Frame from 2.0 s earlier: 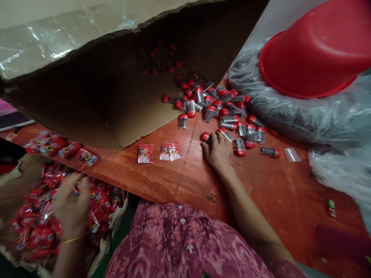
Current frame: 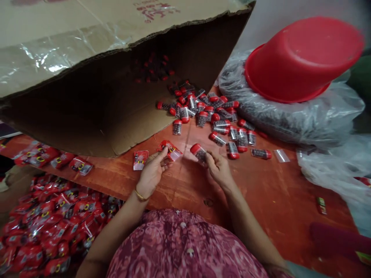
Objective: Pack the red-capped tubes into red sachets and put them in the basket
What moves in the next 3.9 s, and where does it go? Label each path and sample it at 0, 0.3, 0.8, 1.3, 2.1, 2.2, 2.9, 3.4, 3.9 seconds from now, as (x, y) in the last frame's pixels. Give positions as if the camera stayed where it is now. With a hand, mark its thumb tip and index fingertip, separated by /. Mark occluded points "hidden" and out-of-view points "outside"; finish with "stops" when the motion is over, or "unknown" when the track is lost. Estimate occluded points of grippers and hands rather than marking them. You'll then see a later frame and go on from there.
red-capped tube: (199, 153) (189, 169) (182, 168) (180, 160) (175, 159) (173, 159) hidden hidden hidden
red printed sachet: (171, 150) (173, 153) (175, 152) (169, 148) (169, 150) (162, 149) hidden hidden hidden
red-capped tube: (218, 139) (218, 139) (218, 139) (218, 139) (218, 139) (218, 139) (215, 137) (186, 146) (190, 145)
left hand: (170, 146)/(168, 151) (173, 149)/(172, 155) (179, 154)/(175, 155) (181, 154)/(177, 155) (180, 153)/(181, 164) (173, 150)/(175, 158) unknown
right hand: (205, 154)/(198, 155) (194, 166)/(190, 172) (189, 165)/(181, 168) (186, 159)/(180, 160) (182, 158)/(179, 159) (178, 163)/(174, 160) (212, 139)/(212, 134) (182, 156)/(179, 151) (177, 162)/(173, 159)

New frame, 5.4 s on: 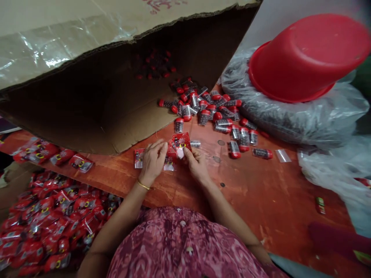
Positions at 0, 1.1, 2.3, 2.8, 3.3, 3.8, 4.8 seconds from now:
red-capped tube: (194, 144) (194, 144) (191, 158) (185, 168) (190, 165) (187, 166) (183, 159)
red printed sachet: (180, 144) (180, 145) (168, 150) (172, 152) (169, 150) (170, 152) (175, 149)
left hand: (167, 145)/(171, 146) (164, 142)/(161, 140) (172, 145)/(169, 153) (173, 146)/(173, 155) (173, 148)/(169, 156) (175, 150)/(173, 154) (182, 153)/(180, 155)
right hand: (183, 147)/(184, 158) (183, 148)/(184, 159) (197, 159)/(198, 159) (192, 169)/(194, 168) (196, 165)/(198, 166) (193, 167)/(196, 168) (190, 162)/(190, 164)

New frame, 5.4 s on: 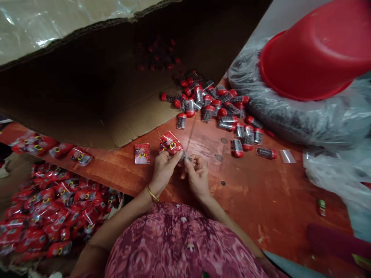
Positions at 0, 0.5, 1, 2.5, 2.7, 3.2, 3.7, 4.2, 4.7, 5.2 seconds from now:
red-capped tube: (237, 148) (237, 148) (237, 148) (206, 142) (202, 142) (204, 141) (204, 141) (204, 141) (201, 141) (204, 150)
red printed sachet: hidden hidden hidden (169, 143) (169, 143) (169, 142) (178, 139) (174, 147) stops
left hand: (182, 151)/(182, 156) (185, 148)/(182, 157) (181, 150)/(186, 156) (95, 175)/(90, 164) (155, 156)/(155, 149) (171, 142)/(171, 138) (175, 147)/(172, 142) (180, 150)/(178, 155) (178, 147)/(173, 150) (177, 147)/(173, 152)
right hand: (186, 159)/(189, 162) (185, 159)/(188, 161) (183, 159)/(185, 161) (210, 147)/(205, 140) (204, 147)/(202, 140) (192, 150)/(189, 146) (185, 144)/(184, 150) (184, 149)/(183, 159) (196, 145)/(195, 138) (199, 155)/(211, 145)

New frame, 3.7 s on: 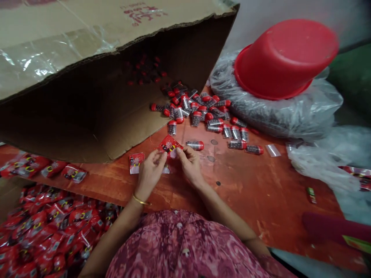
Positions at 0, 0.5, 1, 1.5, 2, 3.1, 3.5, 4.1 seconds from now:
red-capped tube: (195, 144) (195, 144) (192, 145) (196, 154) (192, 162) (181, 163) (177, 160) (189, 160)
red printed sachet: (170, 145) (167, 153) (166, 151) (166, 153) (165, 154) (169, 151) (162, 151) (171, 149)
left hand: (168, 153)/(165, 149) (173, 155)/(172, 161) (170, 153)/(166, 156) (169, 153)/(166, 158) (167, 153)/(166, 157) (180, 159)/(178, 158) (174, 154)/(176, 159) (188, 155)/(183, 154)
right hand: (177, 150)/(176, 155) (177, 154)/(176, 164) (188, 149)/(187, 143) (193, 159)/(202, 148) (195, 163)/(190, 162) (185, 165)/(182, 162) (180, 163)/(178, 162) (186, 158)/(183, 159)

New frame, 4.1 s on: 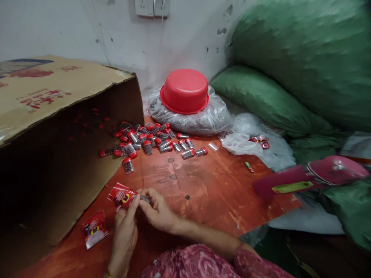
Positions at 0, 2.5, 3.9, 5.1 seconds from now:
red-capped tube: (188, 154) (188, 154) (188, 154) (168, 191)
red printed sachet: (127, 217) (127, 217) (132, 207) (132, 203)
red-capped tube: (202, 151) (178, 160) stops
left hand: (139, 195)/(140, 193) outside (134, 209)/(138, 208) (130, 202)/(131, 205)
right hand: (139, 199)/(141, 199) (156, 174)/(157, 163) (140, 203)/(144, 212) (168, 195)/(166, 199)

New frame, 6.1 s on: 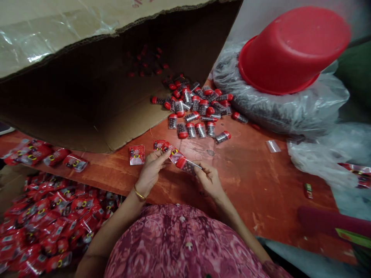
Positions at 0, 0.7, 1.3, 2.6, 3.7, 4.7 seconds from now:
red-capped tube: (187, 165) (178, 161) (173, 164) hidden hidden hidden
red printed sachet: (173, 154) (171, 148) (167, 146) hidden hidden hidden
red-capped tube: (182, 130) (182, 130) (182, 130) (184, 147) hidden (178, 158)
red printed sachet: (159, 145) (159, 145) (159, 145) (159, 145) (170, 149) (160, 152)
left hand: (175, 150)/(173, 153) (179, 154)/(177, 154) (172, 150)/(174, 163) unknown
right hand: (192, 167)/(187, 169) (188, 163)/(183, 163) (177, 161)/(177, 169) (177, 153)/(179, 148) (176, 146)/(174, 155) (183, 156)/(176, 152)

